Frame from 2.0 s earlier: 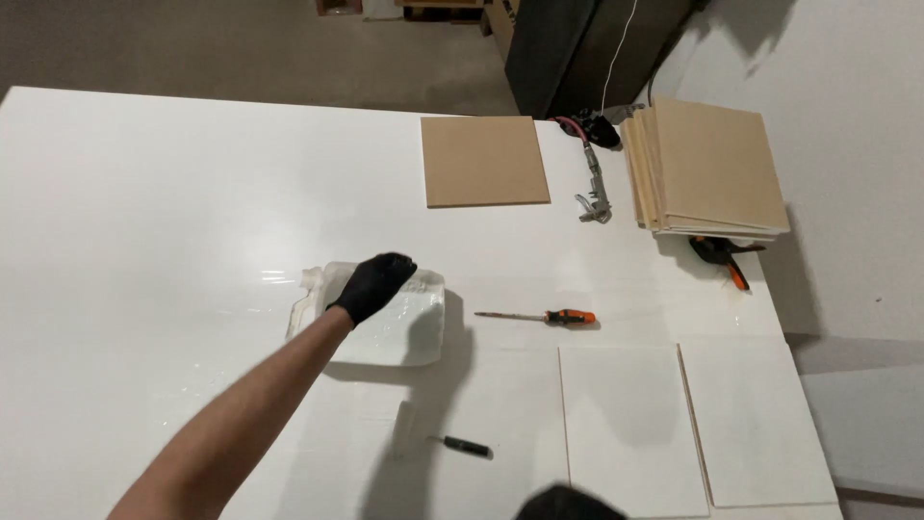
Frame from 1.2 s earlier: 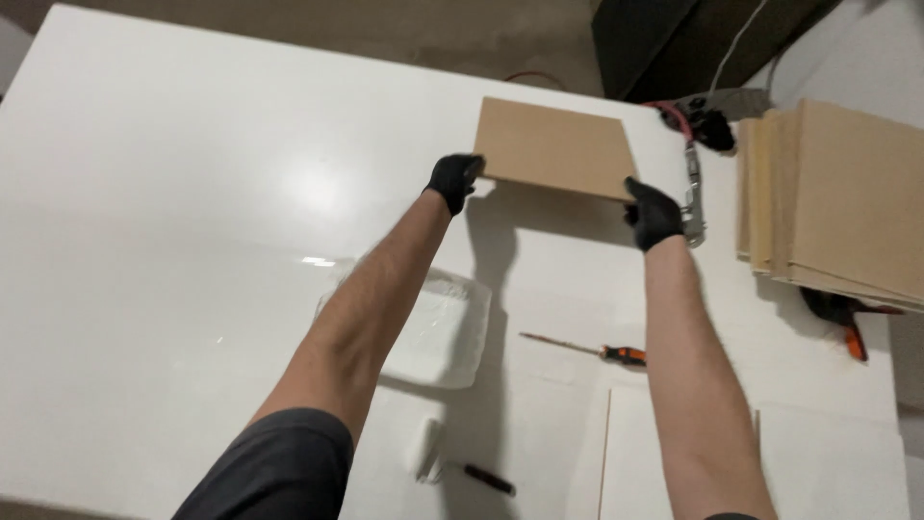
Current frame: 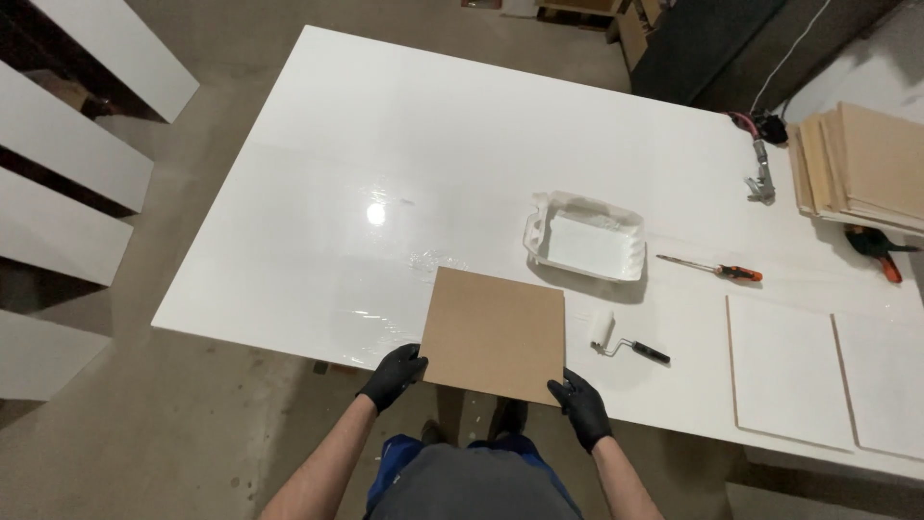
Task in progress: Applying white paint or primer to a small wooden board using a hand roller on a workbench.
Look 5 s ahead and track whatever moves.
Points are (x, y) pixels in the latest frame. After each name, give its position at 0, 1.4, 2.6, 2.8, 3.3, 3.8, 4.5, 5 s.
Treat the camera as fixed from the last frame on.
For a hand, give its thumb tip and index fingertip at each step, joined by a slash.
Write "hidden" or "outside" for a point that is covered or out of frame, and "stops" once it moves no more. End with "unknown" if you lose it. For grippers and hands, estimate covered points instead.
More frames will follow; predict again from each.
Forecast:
small paint roller with black handle: (621, 341) (590, 266) (565, 234) (566, 226) (613, 253) (576, 249) (581, 244) (607, 244)
left hand: (427, 358)/(433, 358) (355, 270)/(346, 293) stops
right hand: (550, 381)/(553, 368) (590, 276)/(591, 270) (565, 248)/(563, 246) (579, 234)/(574, 228) (614, 244)/(611, 238) (594, 247)/(590, 243) (596, 241)/(592, 239) (623, 241)/(621, 239)

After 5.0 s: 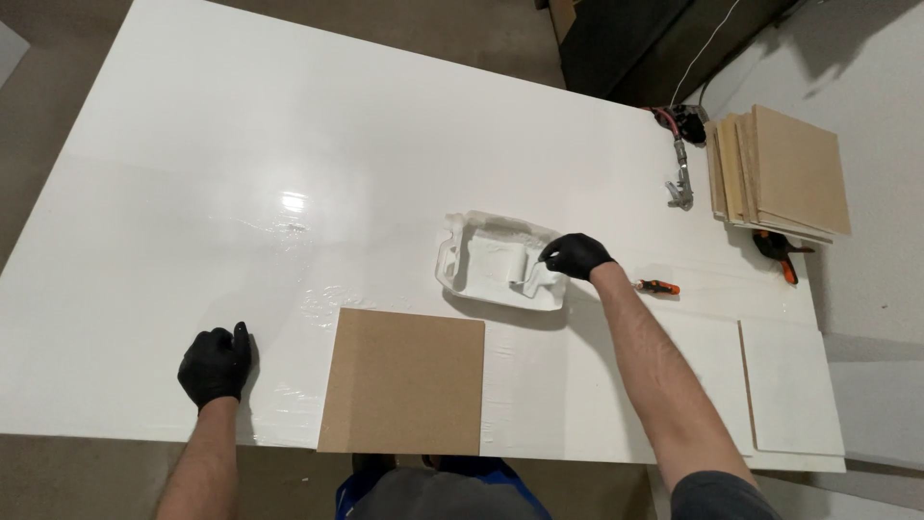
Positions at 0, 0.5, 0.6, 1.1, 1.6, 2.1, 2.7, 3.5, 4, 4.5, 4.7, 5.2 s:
small paint roller with black handle: (528, 270) (495, 267) (481, 266) (541, 281) (490, 266) (508, 271) (538, 279) (517, 269) (523, 271) (466, 363) (459, 365) (406, 359)
right hand: (545, 265)/(543, 260) (513, 264)/(509, 257) (501, 264)/(498, 257) (556, 279)/(552, 274) (509, 267)/(506, 263) (525, 271)/(523, 266) (554, 277)/(552, 271) (529, 285)/(530, 278) (531, 294)/(532, 288) (492, 369)/(490, 359) (484, 366)/(481, 359) (429, 361)/(426, 352)

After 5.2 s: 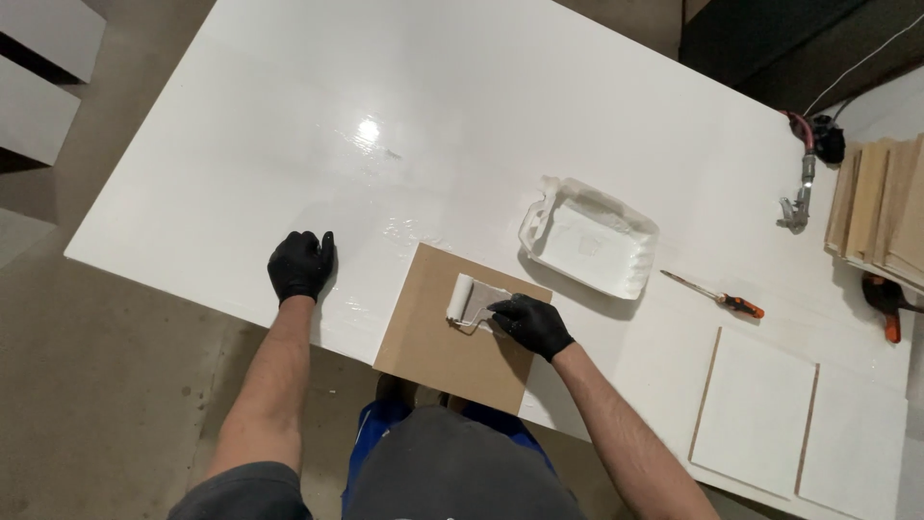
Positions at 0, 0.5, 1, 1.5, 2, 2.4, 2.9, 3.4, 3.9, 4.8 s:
small paint roller with black handle: (472, 309) (460, 311) (497, 357) (518, 391) (482, 337) (448, 303) (431, 289) (510, 320) (500, 303) (519, 308)
right hand: (494, 317)/(493, 307) (473, 329)/(475, 317) (509, 377)/(511, 366) (532, 412)/(534, 402) (498, 352)/(497, 343) (468, 315)/(463, 307) (449, 289)/(448, 282) (534, 331)/(528, 321) (521, 311)/(516, 302) (541, 316)/(534, 307)

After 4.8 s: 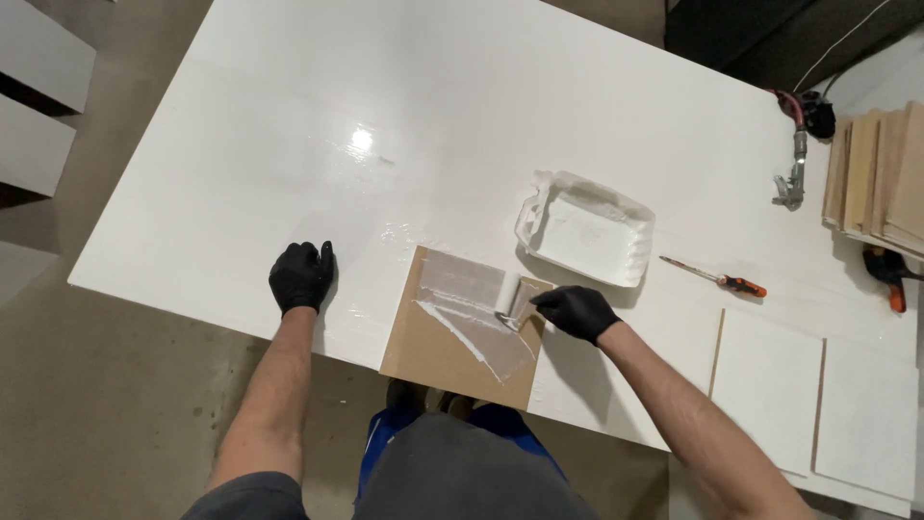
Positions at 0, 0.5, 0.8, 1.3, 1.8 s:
small paint roller with black handle: (518, 305) (466, 290) (431, 282) (445, 339) (431, 337)
right hand: (541, 311)/(534, 303) (488, 297)/(483, 290) (452, 285)/(450, 276) (438, 359)/(447, 347) (419, 359)/(429, 347)

